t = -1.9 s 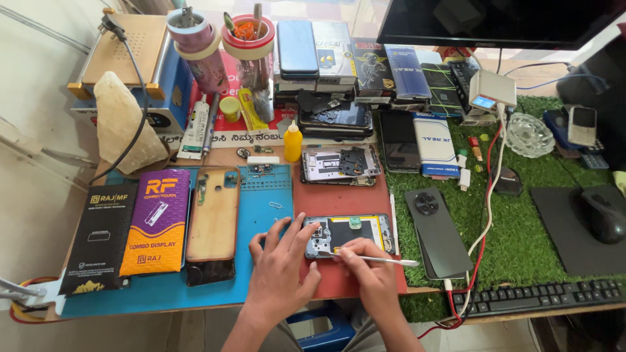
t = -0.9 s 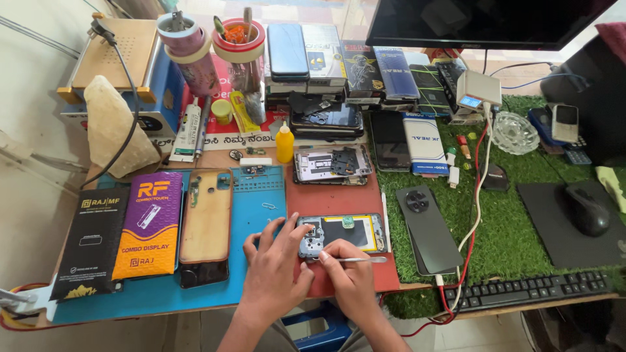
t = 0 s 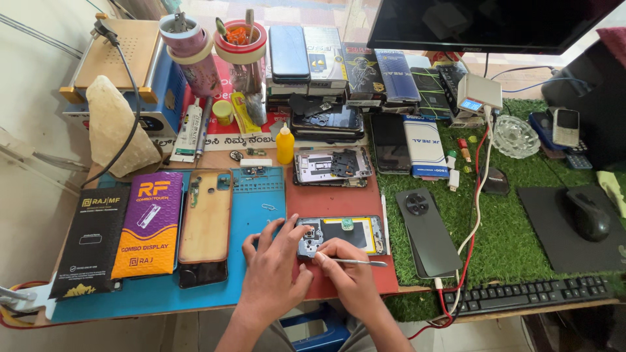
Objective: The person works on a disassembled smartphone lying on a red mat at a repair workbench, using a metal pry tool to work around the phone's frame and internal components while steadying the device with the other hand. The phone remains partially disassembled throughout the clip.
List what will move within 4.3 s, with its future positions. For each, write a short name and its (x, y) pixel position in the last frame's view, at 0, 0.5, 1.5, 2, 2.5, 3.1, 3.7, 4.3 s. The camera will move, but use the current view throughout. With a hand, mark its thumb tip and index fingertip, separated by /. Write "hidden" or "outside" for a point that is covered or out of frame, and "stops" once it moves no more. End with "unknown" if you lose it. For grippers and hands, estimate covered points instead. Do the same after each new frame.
metal pry tool: (347, 261) (356, 262) (365, 259) (356, 264) (349, 262) (352, 265) (347, 268) (346, 267)
left hand: (303, 269)/(305, 226) (303, 269)/(305, 227) (296, 263)/(303, 259) (288, 253)/(296, 248) (295, 247)/(292, 244) (293, 253)/(295, 240) (289, 253)/(295, 242) (286, 255)/(294, 242)
right hand: (321, 257)/(321, 261) (329, 255)/(329, 264) (341, 250)/(337, 254) (331, 257)/(332, 262) (320, 258)/(324, 263) (322, 258)/(329, 266) (319, 263)/(322, 264) (318, 262)/(320, 263)

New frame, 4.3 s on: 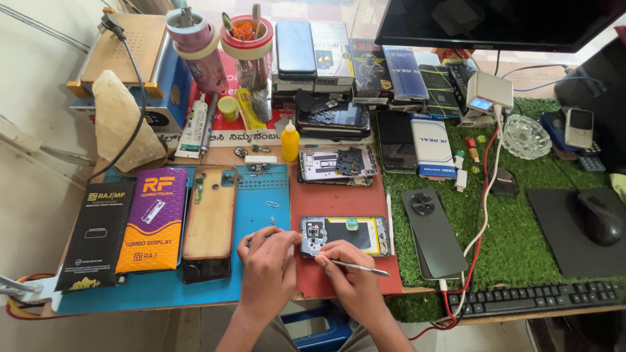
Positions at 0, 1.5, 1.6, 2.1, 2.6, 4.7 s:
metal pry tool: (349, 266) (366, 252) (367, 252) (361, 256) (357, 256) (355, 263)
left hand: (289, 253)/(298, 240) (301, 264)/(304, 256) (300, 265)/(304, 254) (300, 258)/(301, 251) (290, 256)/(290, 261) (292, 249)/(291, 242)
right hand: (321, 260)/(324, 261) (347, 244)/(342, 247) (347, 244)/(343, 248) (341, 247)/(337, 250) (338, 247)/(335, 251) (323, 245)/(325, 247)

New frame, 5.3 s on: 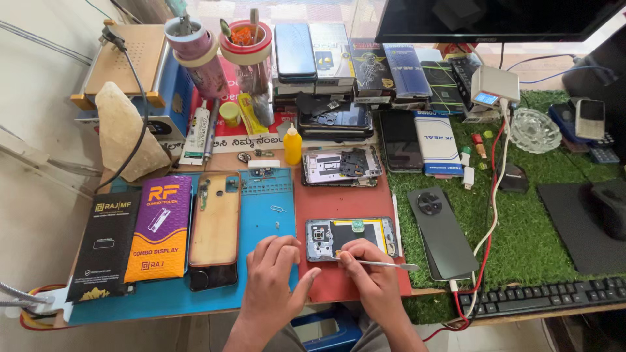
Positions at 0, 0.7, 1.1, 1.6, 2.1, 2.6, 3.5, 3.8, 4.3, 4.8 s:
metal pry tool: (373, 263) (370, 262) (361, 262) (361, 265) (361, 267) (360, 265) stops
right hand: (346, 256)/(345, 263) (340, 256)/(340, 264) (334, 257)/(334, 259) (333, 257)/(336, 262) (332, 259)/(336, 262) (331, 257)/(332, 259) stops

